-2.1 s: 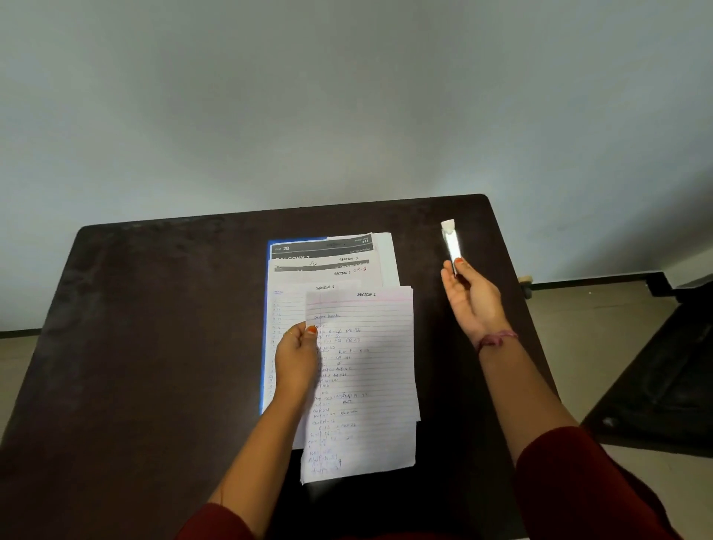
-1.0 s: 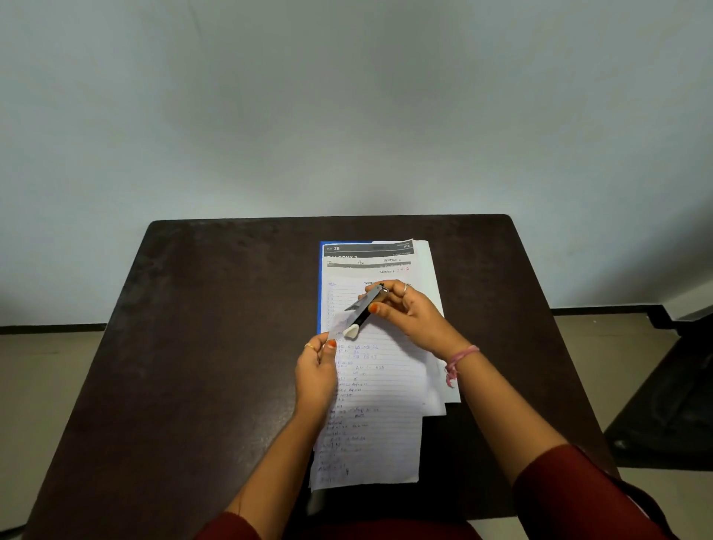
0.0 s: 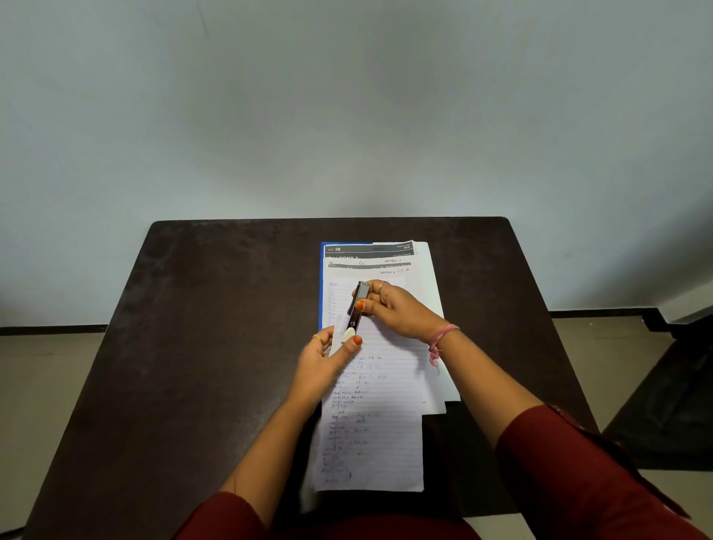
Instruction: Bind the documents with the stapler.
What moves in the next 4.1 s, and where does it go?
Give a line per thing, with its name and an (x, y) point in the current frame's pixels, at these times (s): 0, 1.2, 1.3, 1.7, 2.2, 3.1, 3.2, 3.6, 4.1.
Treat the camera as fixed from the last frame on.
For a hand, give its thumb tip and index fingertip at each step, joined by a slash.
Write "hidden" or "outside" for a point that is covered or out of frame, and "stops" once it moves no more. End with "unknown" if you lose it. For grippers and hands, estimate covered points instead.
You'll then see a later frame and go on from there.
silver stapler: (355, 311) (418, 281) (446, 286) (520, 318) (512, 331) stops
lined sheets with blue handwriting: (372, 403) (373, 413) (370, 410) (370, 402) (374, 395) (301, 349) (288, 347) (262, 341) (265, 343)
left hand: (359, 337)/(353, 330) (338, 380)/(343, 375) (335, 376)/(339, 371) (337, 369)/(340, 364) (340, 363)/(341, 356) (260, 358)/(264, 357) (247, 363)/(249, 360) (223, 348)/(224, 346) (247, 333)/(235, 323)
right hand: (360, 303)/(354, 291) (420, 287)/(426, 282) (446, 294)/(458, 289) (520, 325)/(528, 321) (506, 343)/(520, 335) (335, 355)/(337, 350) (320, 350)/(324, 349) (309, 349)/(305, 351) (392, 326)/(397, 319)

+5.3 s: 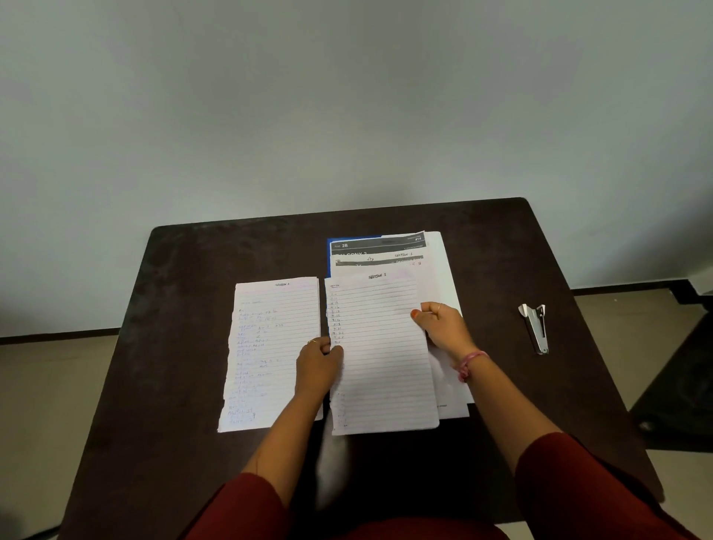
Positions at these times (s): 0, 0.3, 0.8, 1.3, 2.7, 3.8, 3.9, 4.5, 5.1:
lined sheets with numbered margin: (381, 350) (401, 377) (410, 438) (410, 431) (411, 420) stops
left hand: (337, 348)/(337, 352) (332, 358)/(330, 347) (343, 380)/(342, 368) (349, 387)/(338, 365) (356, 370)/(368, 361) (332, 421)/(370, 371) (333, 412)/(368, 381) (352, 384)/(372, 364) (359, 392)/(369, 383)
right hand: (412, 313)/(414, 326) (436, 336)/(438, 338) (436, 384)/(449, 400) (422, 343)/(421, 328) (423, 341)/(415, 334) (427, 339)/(419, 337) (426, 341)/(420, 340) (425, 343)/(422, 331) (430, 382)/(424, 378)

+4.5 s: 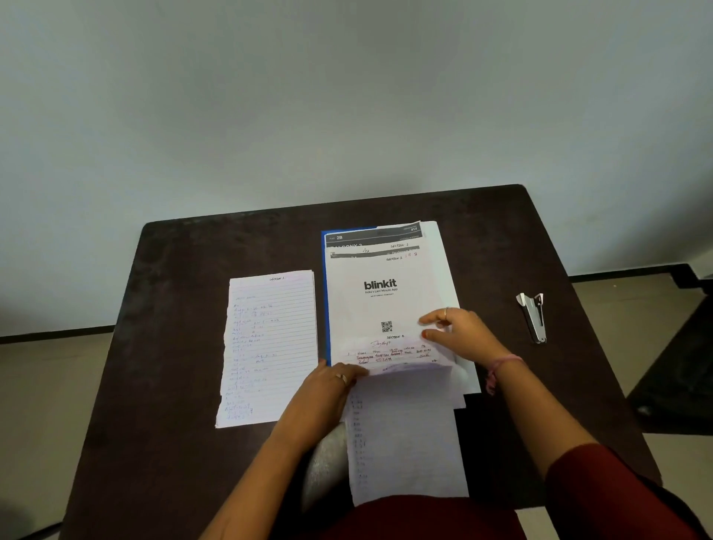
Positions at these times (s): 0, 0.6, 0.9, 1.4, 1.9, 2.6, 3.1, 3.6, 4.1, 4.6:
lined sheets with numbered margin: (404, 416) (405, 417) (404, 419) (403, 418) (404, 417) (403, 421) (402, 417) (400, 424) (408, 427) (421, 409)
left hand: (348, 378)/(368, 357) (356, 386)/(365, 376) (349, 373)/(361, 367) (349, 381)/(361, 377) (351, 366)/(362, 359) (352, 376)/(364, 360) (335, 370)/(323, 343) (351, 374)/(357, 368) (353, 376)/(363, 369) (369, 365)/(383, 362)
right hand: (422, 335)/(418, 323) (426, 374)/(420, 371) (425, 337)/(422, 321) (423, 363)/(418, 359) (437, 329)/(422, 349) (412, 341)/(424, 356) (431, 364)/(424, 354) (424, 359)/(418, 346) (439, 380)/(433, 364) (467, 360)/(465, 346)

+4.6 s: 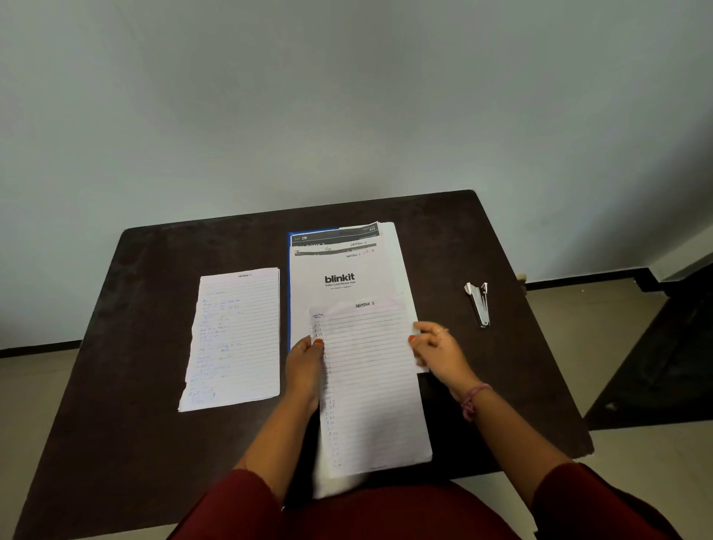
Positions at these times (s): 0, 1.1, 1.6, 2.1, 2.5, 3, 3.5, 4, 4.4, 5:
silver stapler: (479, 303) (441, 306) (370, 301) (347, 312) (348, 307) (338, 317) (332, 319) (328, 324) (324, 328) (330, 318)
left hand: (322, 346)/(334, 342) (326, 351)/(336, 351) (325, 357)/(323, 337) (322, 350)/(325, 341) (316, 342)/(327, 340) (316, 342)/(323, 339) (318, 339)/(323, 339) (321, 341)/(320, 339) (333, 335)/(327, 336) (335, 350)/(331, 344)
right hand: (412, 339)/(412, 328) (443, 313)/(431, 304) (358, 310)/(364, 304) (340, 325)/(348, 315) (341, 319)/(341, 304) (333, 325)/(330, 308) (329, 325)/(323, 313) (327, 330)/(325, 318) (325, 325)/(320, 317) (329, 325)/(317, 315)

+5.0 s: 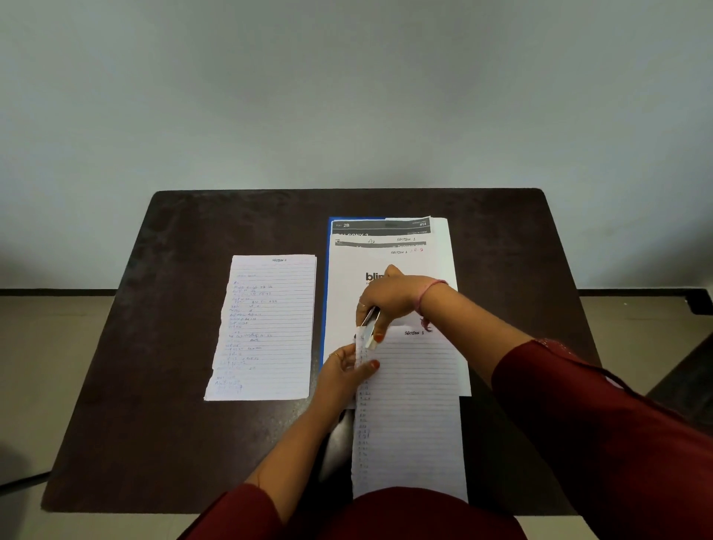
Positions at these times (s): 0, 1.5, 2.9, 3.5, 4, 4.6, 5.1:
silver stapler: (371, 325) (511, 346) stops
lined sheets with numbered margin: (409, 411) (329, 385) (265, 325) stops
printed sheets with blinkit cover: (354, 289) (354, 289) (354, 289) (354, 289) (354, 289) (386, 321) (384, 319)
left hand: (374, 363)/(369, 353) (281, 381)/(289, 372) (217, 339)/(212, 318) (264, 315)/(263, 299) (350, 347)/(346, 321) (357, 353)/(343, 323) (357, 352)/(344, 320)
right hand: (370, 334)/(357, 319) (385, 358)/(374, 360) (304, 334)/(314, 332) (410, 330)/(415, 320) (425, 310)/(433, 283) (404, 259)/(416, 239) (395, 254)/(412, 245)

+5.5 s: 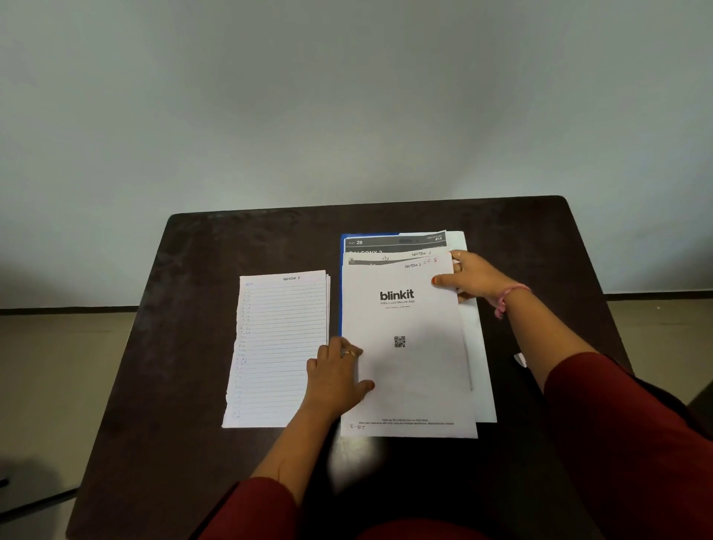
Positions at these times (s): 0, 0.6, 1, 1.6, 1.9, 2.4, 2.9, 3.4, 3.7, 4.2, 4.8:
printed sheets with blinkit cover: (402, 344) (404, 344) (405, 390) (409, 417) (413, 423) (411, 428) stops
left hand: (375, 378)/(360, 344) (365, 362)/(355, 344) (336, 362)/(349, 352) (337, 383)/(348, 374) (342, 385)/(344, 374) (349, 362)/(346, 337) (353, 361)/(356, 335) (366, 372)/(374, 369) (365, 371)/(371, 368) (367, 374)/(373, 371) (367, 371)/(376, 363)
right hand: (433, 280)/(431, 267) (454, 315)/(448, 304) (457, 357)/(449, 345) (451, 379)/(464, 372) (447, 333)/(448, 313) (448, 339)/(444, 321) (454, 341)/(450, 338) (444, 350)/(441, 342) (445, 347)/(440, 325) (448, 340)/(443, 333) (449, 342)/(446, 337)

